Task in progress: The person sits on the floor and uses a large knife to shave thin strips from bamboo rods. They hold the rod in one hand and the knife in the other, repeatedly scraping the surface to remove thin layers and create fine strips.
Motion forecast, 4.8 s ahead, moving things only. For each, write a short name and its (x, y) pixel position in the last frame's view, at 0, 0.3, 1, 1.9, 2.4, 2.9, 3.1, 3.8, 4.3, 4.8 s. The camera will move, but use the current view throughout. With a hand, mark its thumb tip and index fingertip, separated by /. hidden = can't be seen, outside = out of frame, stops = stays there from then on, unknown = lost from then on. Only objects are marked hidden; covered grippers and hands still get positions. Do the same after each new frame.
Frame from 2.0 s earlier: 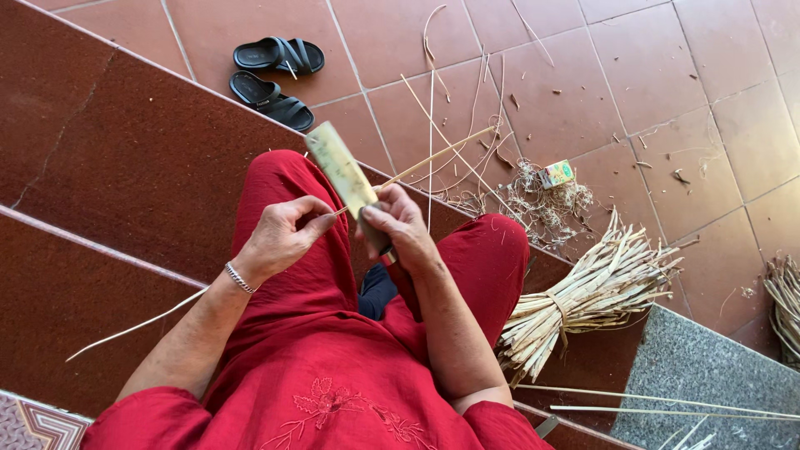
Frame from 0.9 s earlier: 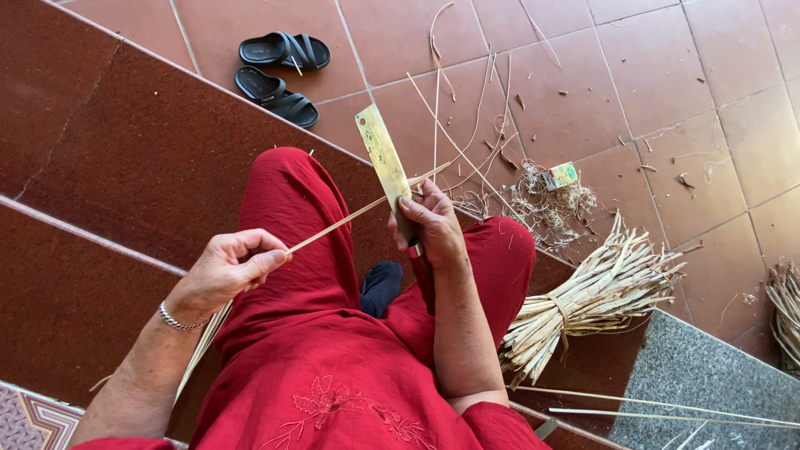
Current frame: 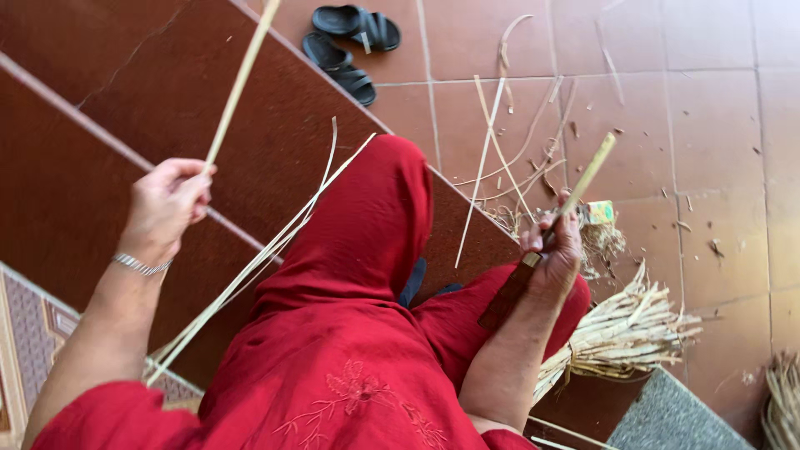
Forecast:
cleaver with wooden handle: (560, 219) (573, 222) (557, 226) (453, 269) (473, 335) outside outside outside outside outside
thin shaved bamboo strip: (219, 138) (265, 201) hidden hidden hidden hidden hidden hidden hidden hidden
loose bunch of thin bamboo strips: (256, 265) (256, 265) (273, 185) (473, 210) (484, 321) (514, 417) (545, 349) (496, 348) (487, 351) outside
left hand: (209, 175)/(213, 170) (259, 205)/(258, 208) (300, 192)/(304, 196) (425, 179)/(432, 183) (457, 278)/(467, 275) (523, 436)/(522, 432) (553, 373)/(551, 369) (517, 406)/(521, 404) (515, 426)/(517, 432) outside
right hand: (572, 217)/(566, 198) (584, 219)/(578, 203) (565, 218)/(565, 213) (457, 287)/(483, 251) (466, 354)/(487, 320) outside outside outside outside outside

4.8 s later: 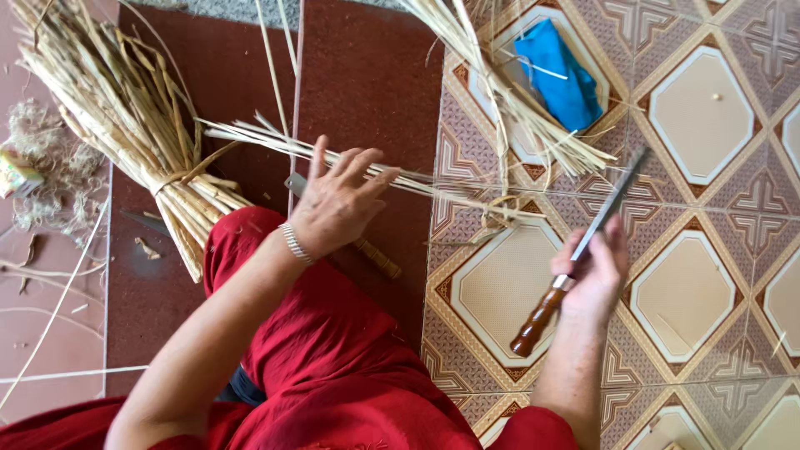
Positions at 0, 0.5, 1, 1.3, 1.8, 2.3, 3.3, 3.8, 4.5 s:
cleaver with wooden handle: (588, 241) (326, 212) (118, 267) (114, 292) (109, 275) outside outside outside outside
loose bunch of thin bamboo strips: (369, 171) (357, 94) stops
long thin bamboo strip: (52, 312) (52, 312) (52, 312) (52, 312) (23, 356) outside outside outside outside
left hand: (382, 203)/(395, 173) (50, 291)/(55, 281) (35, 382)/(22, 374) (96, 353)/(91, 337) outside outside outside outside outside
right hand: (601, 233)/(609, 217) (326, 200)/(313, 187) (49, 238)/(39, 239) (48, 291)/(42, 280) (47, 239)/(29, 274) outside outside outside outside

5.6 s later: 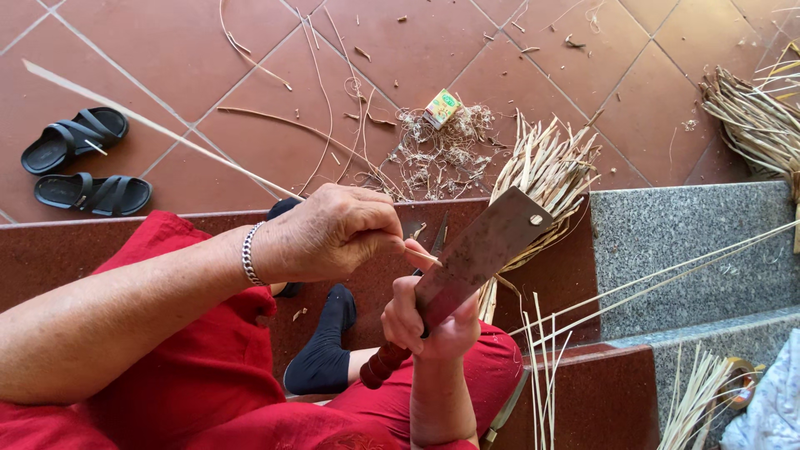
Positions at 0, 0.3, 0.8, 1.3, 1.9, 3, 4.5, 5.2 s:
cleaver with wooden handle: (462, 271) (451, 268) (466, 275) (435, 268) (460, 274) (442, 267) (502, 231) (681, 359)
long thin bamboo strip: (238, 169) (232, 162) (255, 183) (257, 193) (281, 205) (356, 233) (418, 274) (388, 299)
left hand: (397, 248)/(391, 239) (404, 262)/(389, 253) (390, 248)/(387, 242) (404, 264)/(394, 256) (391, 258)/(380, 254) (396, 253)/(387, 247) (375, 303)/(369, 317) (323, 327)/(315, 336)
right hand: (483, 287)/(408, 240) (468, 286)/(411, 248) (489, 293)/(409, 236) (459, 284)/(394, 249) (486, 288)/(402, 242) (469, 279)/(399, 237) (493, 234)/(521, 228) (695, 337)/(689, 354)

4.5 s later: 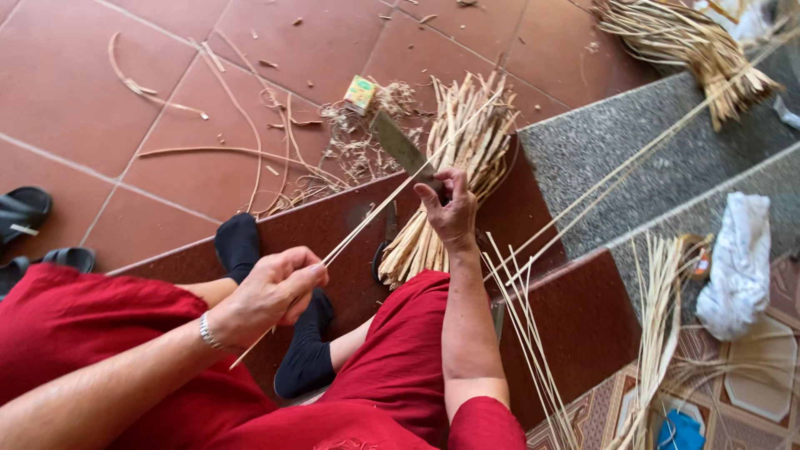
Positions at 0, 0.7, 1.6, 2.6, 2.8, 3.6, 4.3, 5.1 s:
cleaver with wooden handle: (420, 169) (619, 237) (444, 215) (337, 206) (343, 201) (369, 193) (342, 205) (341, 205)
long thin bamboo strip: (356, 231) (341, 266) (338, 221) (358, 170) (361, 171) (328, 183) (357, 177) (312, 190)
left hand: (323, 269)/(323, 285) (282, 307)/(279, 320) (308, 239)/(312, 233) (303, 195)/(308, 188) (301, 199)/(303, 194) (279, 205)/(282, 203) (292, 213)/(291, 211) (271, 212)/(273, 207)
right hand: (410, 173)/(437, 162) (622, 213)/(626, 231) (448, 207)/(446, 205) (340, 199)/(338, 185) (345, 197)/(345, 184) (371, 184)/(370, 169) (350, 201)/(352, 186) (345, 203)/(348, 184)

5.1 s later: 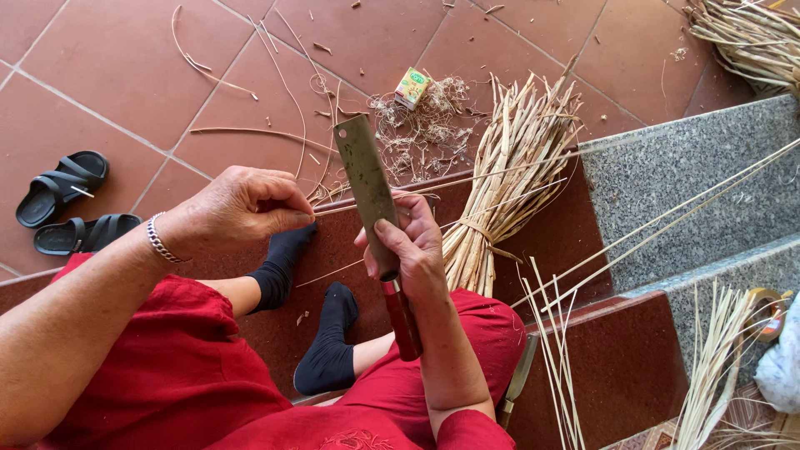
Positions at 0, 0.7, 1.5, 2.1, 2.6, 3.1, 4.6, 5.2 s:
cleaver with wooden handle: (379, 222) (399, 219) (363, 231) (350, 238) (387, 222) (428, 214) (406, 220) (460, 214)
long thin bamboo strip: (350, 204) (369, 211) (389, 199) (392, 202) (354, 213) (355, 209) (339, 211) (305, 209)
left hand: (304, 223)/(307, 217) (331, 232)/(333, 228) (314, 225)/(322, 222) (327, 230)/(340, 220) (318, 231)/(322, 229) (290, 230)/(296, 224) (331, 221)/(334, 211) (297, 218)/(302, 209)
right hand: (383, 221)/(388, 199) (404, 213)/(410, 199) (370, 233)/(373, 200) (355, 239)/(358, 214) (394, 220)/(398, 200) (431, 209)/(437, 194) (410, 214)/(414, 198) (467, 198)/(466, 186)

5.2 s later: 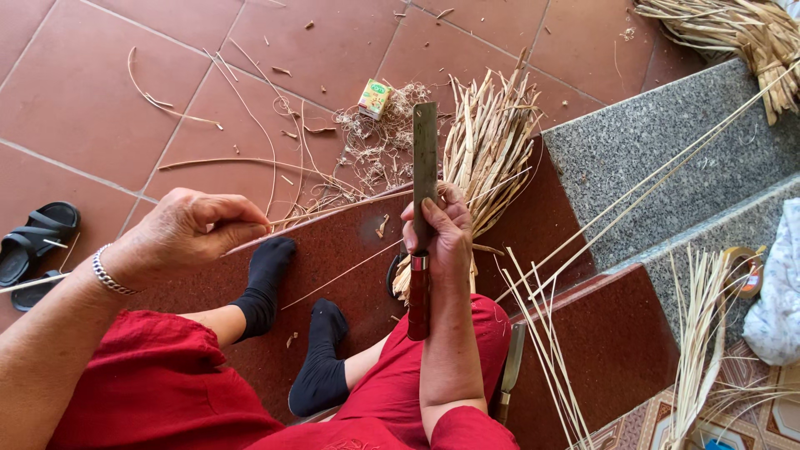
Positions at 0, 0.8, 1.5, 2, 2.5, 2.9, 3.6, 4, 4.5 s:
cleaver with wooden handle: (424, 210) (401, 211) (398, 224) (333, 229) (349, 232) (354, 229) (412, 209) (396, 211) (378, 216)
long thin bamboo strip: (269, 225) (195, 176) (143, 98) outside (378, 183) (376, 193) (362, 198) (359, 199) (311, 218)
left hand: (261, 235)/(266, 226) (242, 178)/(238, 172) (306, 172)/(296, 171) (297, 113)/(313, 111) (323, 205)/(334, 192) (314, 223)/(318, 215) (244, 224)/(240, 219) (246, 214)/(249, 207) (298, 225)/(297, 217)
right hand: (427, 194)/(426, 183) (404, 190)/(400, 152) (413, 167)/(400, 117) (337, 217)/(329, 155) (354, 221)/(353, 184) (362, 221)/(361, 202) (424, 195)/(424, 186) (404, 199)/(406, 194) (387, 208)/(389, 199)

